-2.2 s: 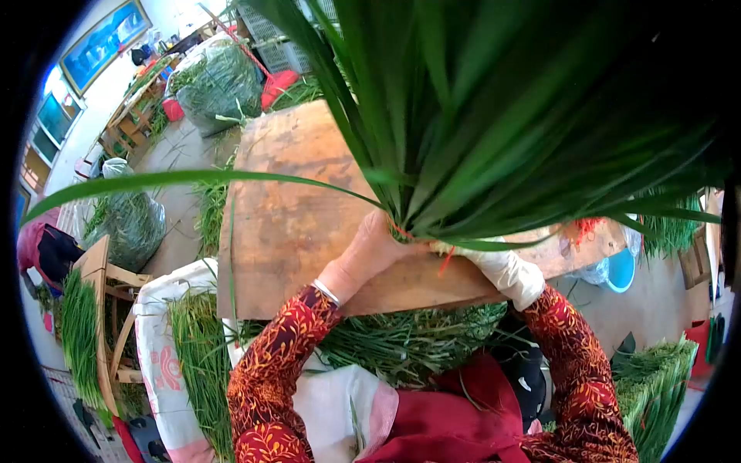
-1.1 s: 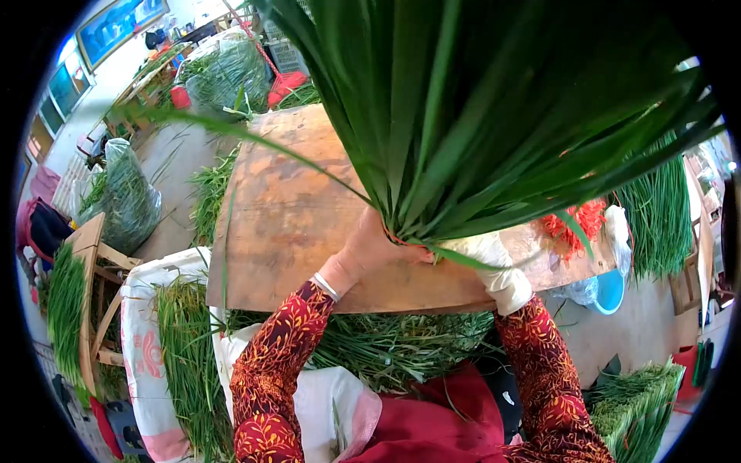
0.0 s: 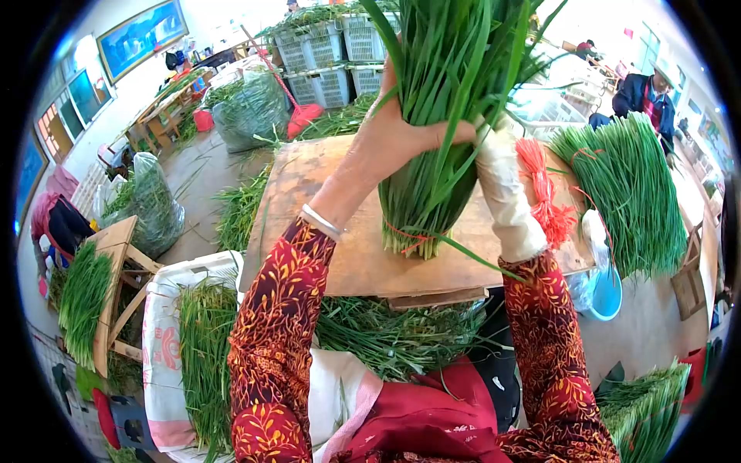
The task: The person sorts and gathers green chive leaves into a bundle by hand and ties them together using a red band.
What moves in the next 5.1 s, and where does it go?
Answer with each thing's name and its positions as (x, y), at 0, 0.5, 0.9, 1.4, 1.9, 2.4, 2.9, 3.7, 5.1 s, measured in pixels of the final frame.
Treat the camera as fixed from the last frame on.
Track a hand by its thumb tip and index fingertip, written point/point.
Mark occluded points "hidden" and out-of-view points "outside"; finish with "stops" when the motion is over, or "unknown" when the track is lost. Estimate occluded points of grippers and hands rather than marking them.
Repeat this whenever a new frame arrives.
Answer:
chive bundle tied with red band: (440, 116) (468, 134) (336, 228) (369, 252) (368, 253) (378, 250) (368, 251) (352, 252) (357, 249)
left hand: (469, 135)/(416, 59) (481, 110)/(457, 90) (192, 247)/(206, 226) (369, 247)/(359, 187) (401, 279)/(414, 215) (412, 278)/(420, 213) unknown
right hand: (458, 111)/(464, 95) (482, 103)/(484, 89) (290, 239)/(296, 222) (355, 339)/(349, 311) (413, 283)/(405, 289) (432, 293)/(433, 290) (443, 223)/(453, 221) (444, 218)/(445, 215) (462, 236)/(465, 229)

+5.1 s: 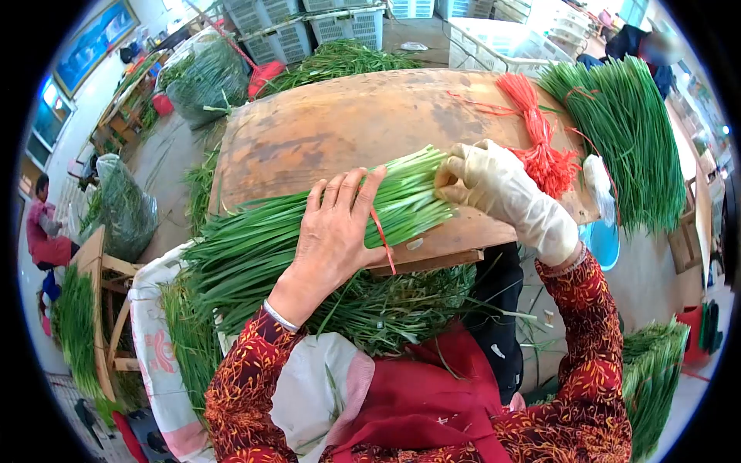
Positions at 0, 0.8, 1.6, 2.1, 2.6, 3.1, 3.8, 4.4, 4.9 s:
chive bundle tied with red band: (313, 226) (361, 223) (371, 210) (367, 216) (328, 231) (300, 217) (282, 226) (293, 233) (294, 249)
left hand: (383, 249)/(380, 168) (385, 249)/(381, 168) (391, 250)/(385, 168) (387, 247)/(385, 165) (383, 255)/(376, 177) (372, 218)/(363, 150) (370, 212)/(360, 156) (400, 214)/(389, 184) (382, 243)/(347, 187)
right hand: (447, 193)/(450, 184) (416, 265)/(417, 257) (457, 184)/(458, 176) (467, 245)/(451, 237) (390, 265)/(389, 281) (359, 230)/(361, 245) (361, 231)/(353, 227) (399, 243)/(402, 228) (330, 196)/(343, 220)

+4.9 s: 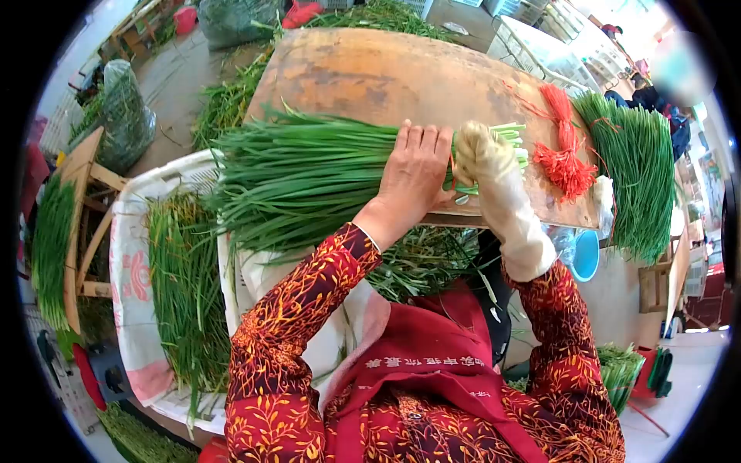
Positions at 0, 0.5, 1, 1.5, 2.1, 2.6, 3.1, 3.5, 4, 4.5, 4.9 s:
chive bundle tied with red band: (365, 171) (364, 172) (358, 173) (371, 173) (383, 176) (381, 195) (378, 220) (350, 241) (347, 225) (335, 218) (340, 215)
single yellowish chive leaf: hidden hidden hidden hidden hidden hidden hidden (275, 190) (275, 190) (334, 148) (343, 152)
left hand: (450, 188)/(442, 129) (461, 196)/(457, 130) (463, 202)/(479, 130) (460, 184)/(469, 127) (458, 176)/(463, 137) (466, 239)/(487, 184) (415, 252)/(435, 231) (410, 283)/(410, 260) (416, 305)/(407, 280) (416, 299)/(401, 273) (412, 299)/(396, 272)
right hand: (463, 128)/(469, 151) (504, 180)/(499, 198) (473, 213)/(473, 215) (481, 178)/(470, 195) (476, 158)/(470, 168) (497, 213)/(506, 162) (487, 283)/(487, 255) (478, 317)/(479, 301) (445, 327)/(437, 306) (400, 259)/(402, 244) (417, 252)/(404, 249)

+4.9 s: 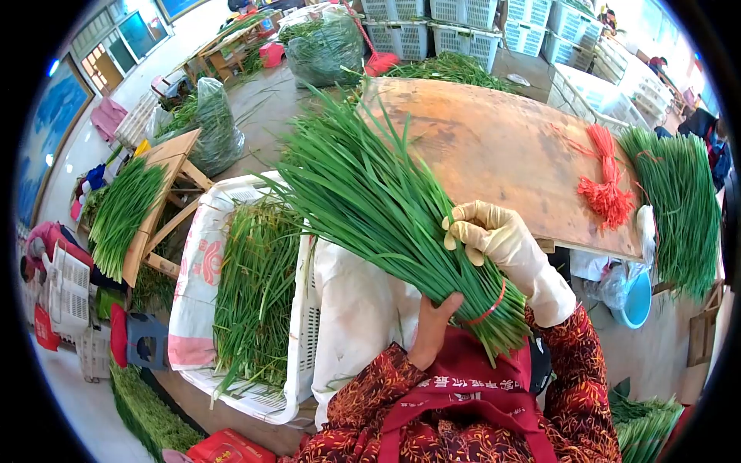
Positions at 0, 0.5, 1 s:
chive bundle tied with red band: (405, 220) (430, 246) (487, 225)
single yellowish chive leaf: (411, 171) (480, 113) hidden
left hand: (457, 294)/(447, 275) (454, 290)/(457, 272) (473, 250)/(490, 215)
right hand: (456, 224)/(448, 227) (508, 220)/(488, 217) (559, 302)/(561, 277)

